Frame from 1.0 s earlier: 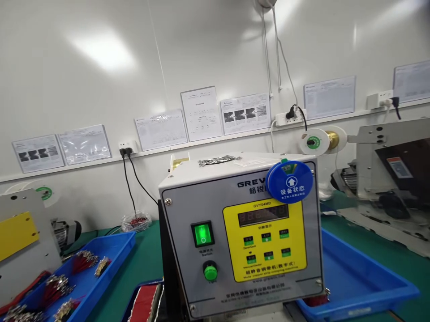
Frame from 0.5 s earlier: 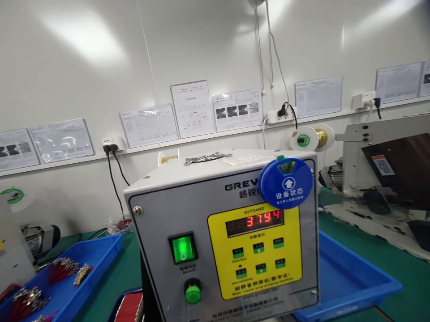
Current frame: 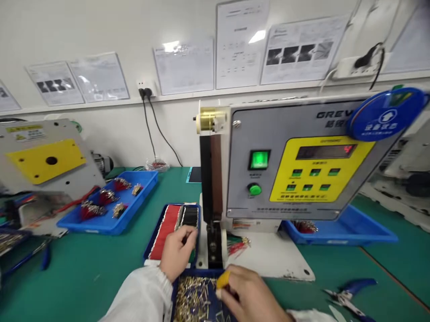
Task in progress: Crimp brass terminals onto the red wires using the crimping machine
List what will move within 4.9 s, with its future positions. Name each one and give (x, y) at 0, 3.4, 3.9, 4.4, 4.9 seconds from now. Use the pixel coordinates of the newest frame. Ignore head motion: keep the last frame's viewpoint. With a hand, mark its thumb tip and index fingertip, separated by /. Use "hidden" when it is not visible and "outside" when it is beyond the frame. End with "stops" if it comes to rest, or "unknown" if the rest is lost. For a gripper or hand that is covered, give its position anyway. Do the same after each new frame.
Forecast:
right hand: (222, 291)/(226, 297) (204, 268)/(226, 285) (203, 274)/(224, 291) (206, 301)/(233, 314) (219, 286)/(242, 306)

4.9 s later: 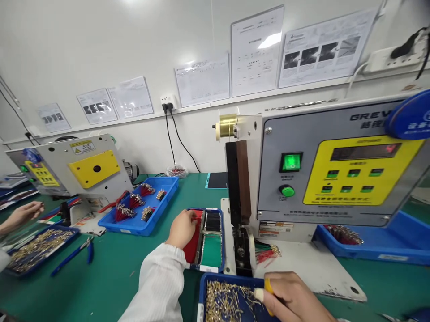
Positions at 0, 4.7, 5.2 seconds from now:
left hand: (193, 221)/(196, 218) (208, 225)/(212, 229) (208, 223)/(213, 227)
right hand: (253, 287)/(279, 312) (238, 291)/(241, 296) (251, 251)/(249, 247)

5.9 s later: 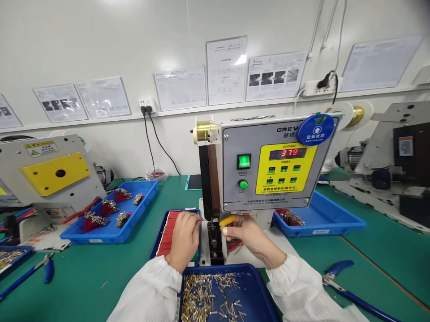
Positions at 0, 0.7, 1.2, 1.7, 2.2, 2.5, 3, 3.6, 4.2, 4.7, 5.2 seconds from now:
short insulated wires: (201, 220) (205, 221) (205, 221) (205, 221) (205, 220) (204, 220) (203, 220) (206, 219) (205, 220) (206, 220) (235, 241)
brass terminals: (222, 229) (213, 222) (214, 222) (214, 222) (214, 220) (214, 220) (213, 220) (215, 219) (214, 220) (216, 220) (242, 237)
left hand: (198, 219)/(202, 222) (199, 223)/(206, 222) (200, 222)/(207, 221) (199, 222)/(206, 221) (200, 221)/(205, 221) (200, 221)/(205, 220) (201, 221)/(206, 221) (201, 221)/(206, 221) (201, 222)/(205, 224) (200, 221)/(204, 221) (186, 229)/(190, 234)
right hand: (220, 229)/(221, 224) (215, 221)/(218, 226) (217, 220)/(219, 225) (216, 220)/(219, 226) (216, 218)/(219, 225) (216, 218)/(219, 225) (215, 219)/(219, 225) (216, 218)/(218, 224) (218, 219)/(217, 226) (223, 217)/(223, 225) (246, 231)/(242, 232)

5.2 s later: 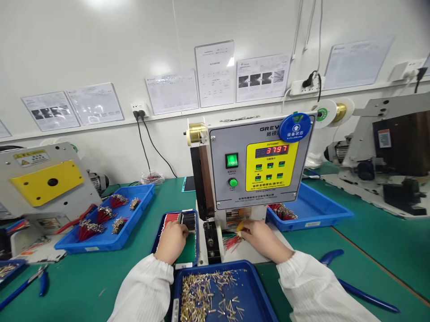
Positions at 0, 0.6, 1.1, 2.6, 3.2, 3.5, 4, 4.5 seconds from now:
left hand: (184, 232)/(188, 236) (185, 235)/(189, 238) (185, 233)/(189, 236) (185, 232)/(189, 239) (185, 232)/(188, 235) (185, 230)/(187, 234) (184, 220)/(188, 224) (184, 227)/(190, 227)
right hand: (242, 229)/(238, 230) (235, 313)/(230, 291) (218, 301)/(219, 294) (247, 301)/(244, 298) (233, 295)/(232, 295) (234, 297)/(235, 297) (242, 308)/(238, 313) unknown

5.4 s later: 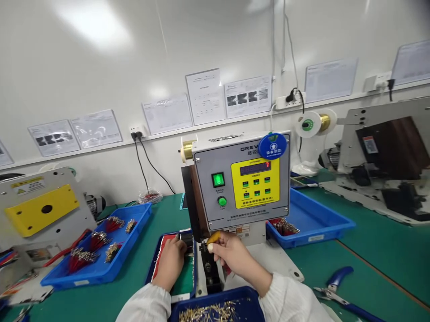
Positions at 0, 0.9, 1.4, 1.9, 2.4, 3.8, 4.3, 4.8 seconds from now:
left hand: (182, 245)/(185, 252) (182, 248)/(185, 254) (181, 245)/(184, 248) (189, 246)/(195, 245) stops

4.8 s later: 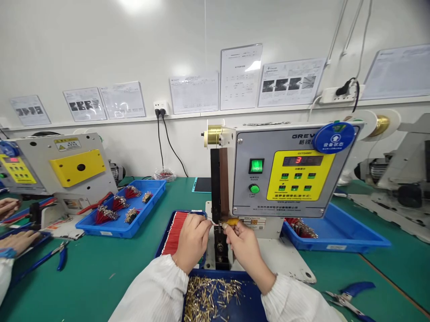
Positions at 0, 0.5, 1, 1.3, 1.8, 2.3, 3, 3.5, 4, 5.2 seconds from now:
short insulated wires: (214, 224) (213, 224) (245, 230) (242, 242) (242, 249) (245, 249) (245, 249) (245, 249) (245, 249) hidden
brass terminals: (222, 224) (221, 225) (252, 230) (250, 240) (249, 245) hidden hidden hidden hidden hidden
left hand: (208, 225)/(212, 226) (209, 225)/(213, 226) (206, 223)/(209, 222) (205, 221)/(207, 221) (192, 227)/(196, 229) (194, 236)/(198, 239) (194, 235)/(197, 236) (193, 229)/(196, 229) (193, 223)/(197, 229) (202, 221)/(206, 224)
right hand: (223, 222)/(225, 230) (224, 223)/(226, 231) (252, 228)/(249, 230) (255, 238)/(251, 238) (251, 239)/(249, 241) (238, 300)/(243, 295) (234, 294)/(235, 296) (237, 295)/(237, 295) (241, 294)/(241, 298) (229, 267)/(225, 267)

